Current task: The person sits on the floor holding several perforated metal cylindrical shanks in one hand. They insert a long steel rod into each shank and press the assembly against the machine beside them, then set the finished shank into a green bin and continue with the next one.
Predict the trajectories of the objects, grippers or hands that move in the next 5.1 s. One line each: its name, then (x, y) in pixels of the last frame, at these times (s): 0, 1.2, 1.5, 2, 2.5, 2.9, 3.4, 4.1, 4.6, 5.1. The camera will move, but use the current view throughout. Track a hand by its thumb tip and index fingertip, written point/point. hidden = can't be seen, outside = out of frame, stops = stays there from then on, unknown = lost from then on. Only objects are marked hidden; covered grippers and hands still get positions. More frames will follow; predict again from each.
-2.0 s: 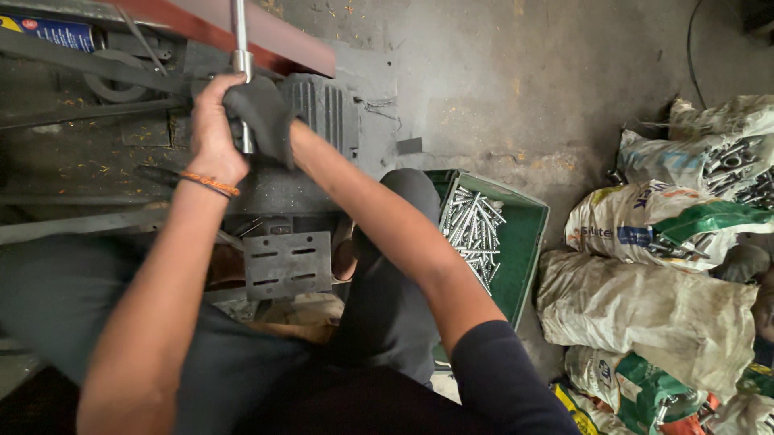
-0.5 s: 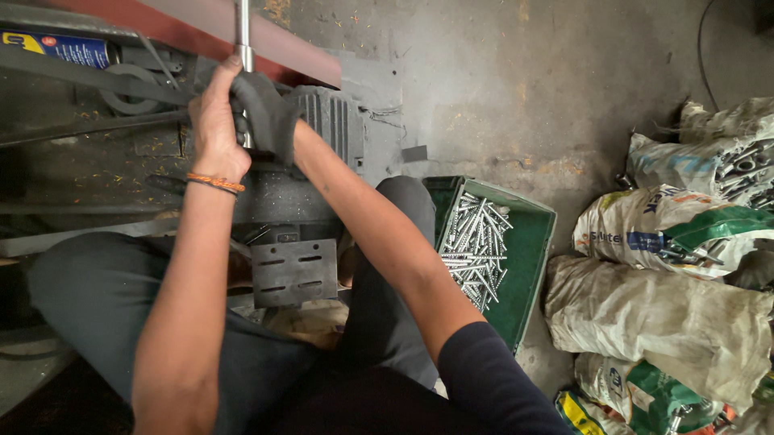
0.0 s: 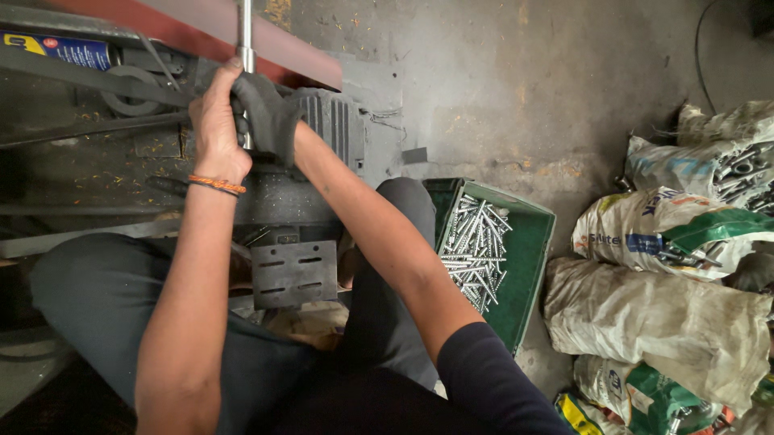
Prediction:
long steel rod with handle: (246, 59) (240, 63) (241, 87) (242, 119) (257, 139) (254, 156) (314, 127) (281, 152) (290, 161) (272, 136)
perforated metal shank: (246, 22) (237, 22) (238, 34) (238, 53) (250, 73) (180, 98) (149, 87) (85, 63) (251, 74) (264, 72)
left hand: (233, 62)/(244, 72) (225, 67)/(235, 73) (220, 91)/(235, 98) (223, 130)/(235, 134) (240, 153)/(253, 155) (200, 162)/(170, 134) outside outside/(16, 17) (280, 107)/(283, 109) (272, 149)/(282, 156)
right hand: (211, 72)/(208, 87) (200, 81)/(204, 92) (210, 99)/(211, 123) (205, 146)/(209, 154) (226, 190)/(227, 185) (245, 183)/(253, 173) (308, 163)/(313, 149) (294, 191)/(297, 183) (278, 187)/(282, 189) (252, 156)/(251, 167)

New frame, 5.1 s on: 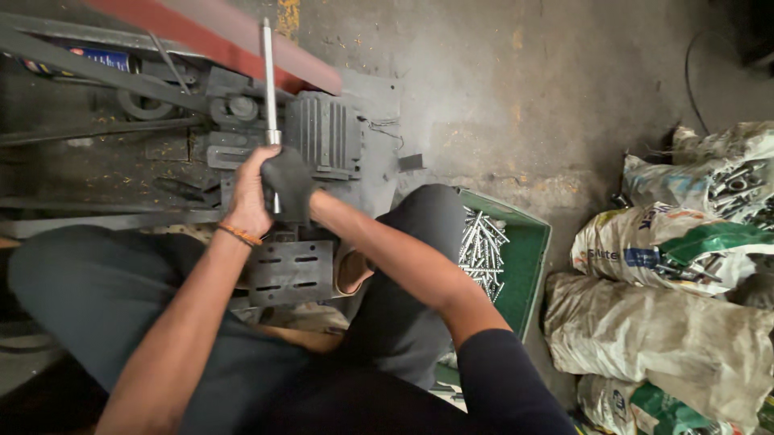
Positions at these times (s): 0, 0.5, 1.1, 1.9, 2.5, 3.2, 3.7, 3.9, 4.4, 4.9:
long steel rod with handle: (273, 134) (263, 137) (257, 95) (250, 59) (244, 113) (467, 285) (495, 224) (508, 123) (457, 84) (456, 90)
perforated metal shank: (269, 75) (262, 76) (257, 46) (252, 33) (236, 49) (505, 286) hidden hidden hidden hidden
left hand: (272, 146)/(282, 153) (256, 146)/(266, 152) (248, 100)/(257, 108) (243, 63)/(244, 75) (233, 115)/(240, 119) (474, 307)/(453, 276) (327, 287)/(329, 265) (216, 337)/(215, 321) outside outside
right hand: (253, 153)/(253, 163) (235, 157)/(237, 166) (223, 135)/(227, 122) (214, 106)/(215, 83) (216, 163)/(209, 143) (451, 272)/(443, 280) (493, 196)/(492, 222) (478, 91)/(473, 120) (424, 49)/(428, 68) (418, 58)/(427, 71)

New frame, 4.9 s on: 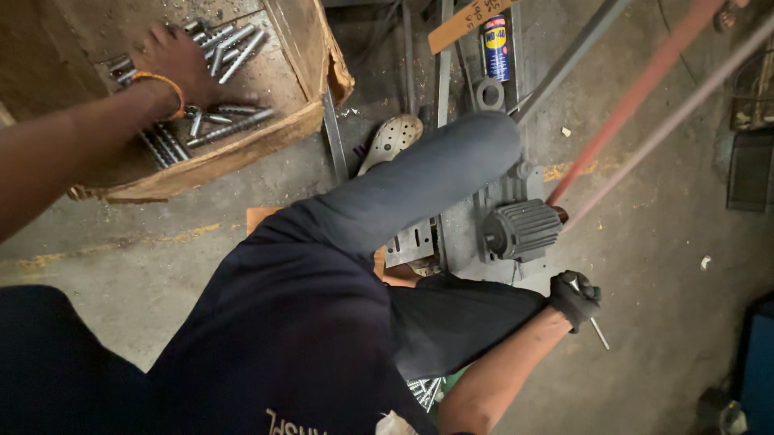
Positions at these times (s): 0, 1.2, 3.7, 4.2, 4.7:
long steel rod with handle: (591, 319) (587, 313) (585, 305) (579, 296) (546, 251)
bunch of perforated metal shanks: (200, 51) (204, 53) outside outside (466, 36)
left hand: (260, 105)/(172, 23) (229, 76)/(203, 46) outside unknown
right hand: (602, 284)/(597, 294) (599, 279)/(594, 290) (594, 275)/(583, 285) (586, 267)/(571, 284) (538, 268)/(513, 255)

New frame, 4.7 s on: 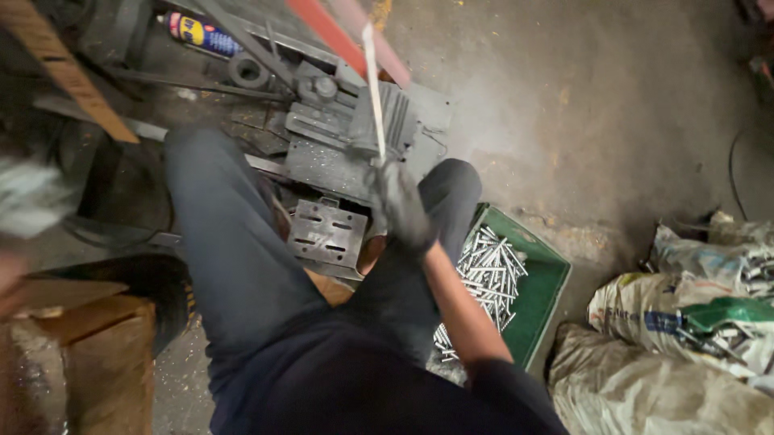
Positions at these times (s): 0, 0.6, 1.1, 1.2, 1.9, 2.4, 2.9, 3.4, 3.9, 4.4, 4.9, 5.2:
long steel rod with handle: (381, 145) (362, 188) (365, 159) (369, 143) (345, 114) (342, 115) (343, 110) (343, 109) (342, 103) (349, 94) (352, 74) (350, 69)
bunch of perforated metal shanks: (27, 196) (252, 77) (323, 95) (304, 87) (278, 80) (274, 83) (274, 83) (273, 82) (271, 78) (270, 72) (275, 68) (278, 71)
perforated metal shank: hidden (290, 79) (351, 91) (364, 78) (349, 56) (349, 60) (351, 56) (352, 55) (351, 50) (356, 45) (357, 33) (356, 33)
left hand: (33, 124)/(23, 118) (289, 54)/(268, 45) (348, 93)/(336, 100) (330, 77)/(316, 82) (300, 65)/(287, 70) (295, 65)/(285, 70) (295, 66)/(287, 71) (295, 66)/(286, 70) (292, 61)/(284, 66) (291, 53)/(283, 60) (296, 50)/(286, 57) (298, 54)/(287, 61)
right hand: (390, 165)/(371, 177) (375, 218)/(374, 228) (347, 170)/(351, 166) (350, 153)/(353, 151) (330, 121)/(335, 128) (326, 122)/(329, 130) (327, 118)/(329, 128) (327, 119)/(330, 129) (323, 111)/(327, 125) (329, 103)/(333, 118) (334, 85)/(339, 101) (326, 64)/(323, 74)

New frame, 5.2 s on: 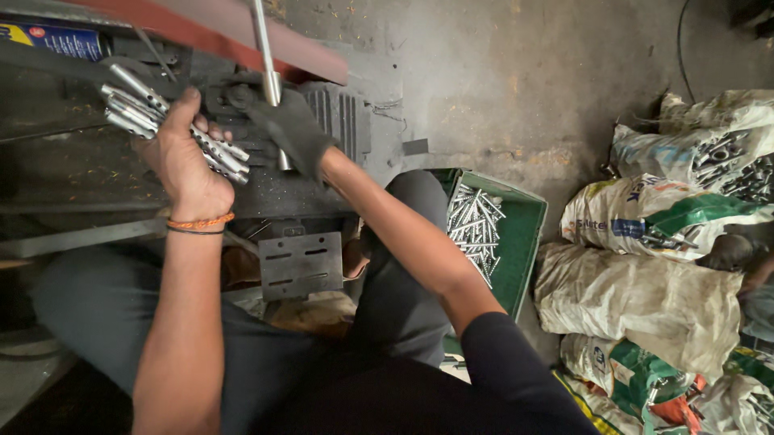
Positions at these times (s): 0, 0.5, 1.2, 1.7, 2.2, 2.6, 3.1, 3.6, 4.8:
long steel rod with handle: (271, 86) (267, 73) (265, 64) (266, 65) (265, 67) (261, 71) (273, 119) (338, 191) (351, 260)
bunch of perforated metal shanks: (175, 127) (177, 132) (178, 134) (175, 136) (178, 135) (183, 131) (182, 108) (268, 154) (197, 163)
perforated metal shank: (262, 34) (259, 28) (260, 25) (263, 26) (261, 26) (254, 27) (247, 44) (289, 110) (237, 150)
left hand: (194, 93)/(182, 107) (196, 99)/(185, 111) (196, 105)/(186, 116) (195, 106)/(182, 119) (208, 115)/(184, 121) (212, 119)/(190, 123) (225, 103)/(170, 92) (301, 149)/(297, 128) (203, 117)/(204, 140)
right hand: (237, 91)/(237, 100) (236, 88)/(242, 106) (234, 74)/(242, 97) (241, 79)/(254, 102) (239, 80)/(249, 103) (235, 90)/(242, 107) (258, 135)/(261, 146) (325, 217)/(328, 219) (370, 294)/(359, 295)

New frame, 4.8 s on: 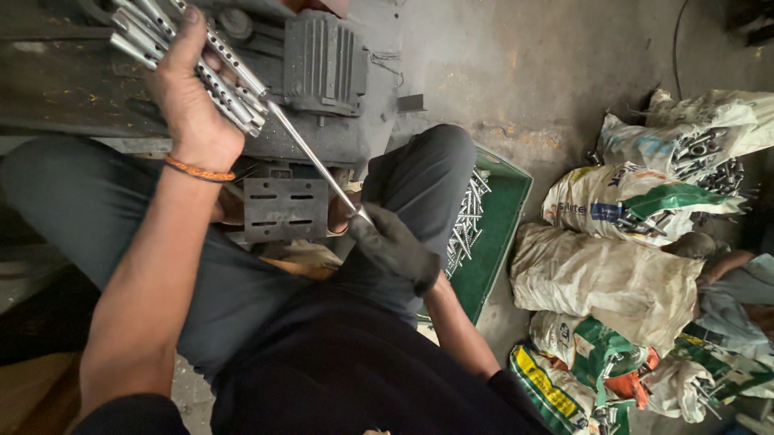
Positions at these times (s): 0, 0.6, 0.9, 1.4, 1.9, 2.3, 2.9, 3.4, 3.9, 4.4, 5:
long steel rod with handle: (339, 191) (324, 151) (316, 92) (286, 69) (277, 65) (269, 42) outside outside outside stops
bunch of perforated metal shanks: (187, 66) (265, 78) (211, 69) (183, 57) (175, 51) (178, 50) (177, 47) (195, 47) (197, 53) stops
perforated metal shank: (230, 59) (296, 57) (294, 3) outside outside outside outside outside outside outside outside
left hand: (197, 14)/(196, 43) (304, 78)/(287, 88) (243, 42)/(217, 54) (202, 14)/(187, 30) (194, 5)/(180, 24) (195, 4)/(180, 27) (197, 1)/(184, 23) (215, 7)/(198, 24) (216, 15)/(198, 31) (216, 20)/(196, 33) (217, 24)/(198, 37)
right hand: (355, 225)/(344, 229) (307, 166)/(311, 174) (293, 106)/(303, 118) (262, 85)/(273, 103) (254, 81)/(264, 103) (243, 57)/(253, 83) (236, 11)/(249, 33) (247, 3)/(249, 15) outside/(236, 14) stops

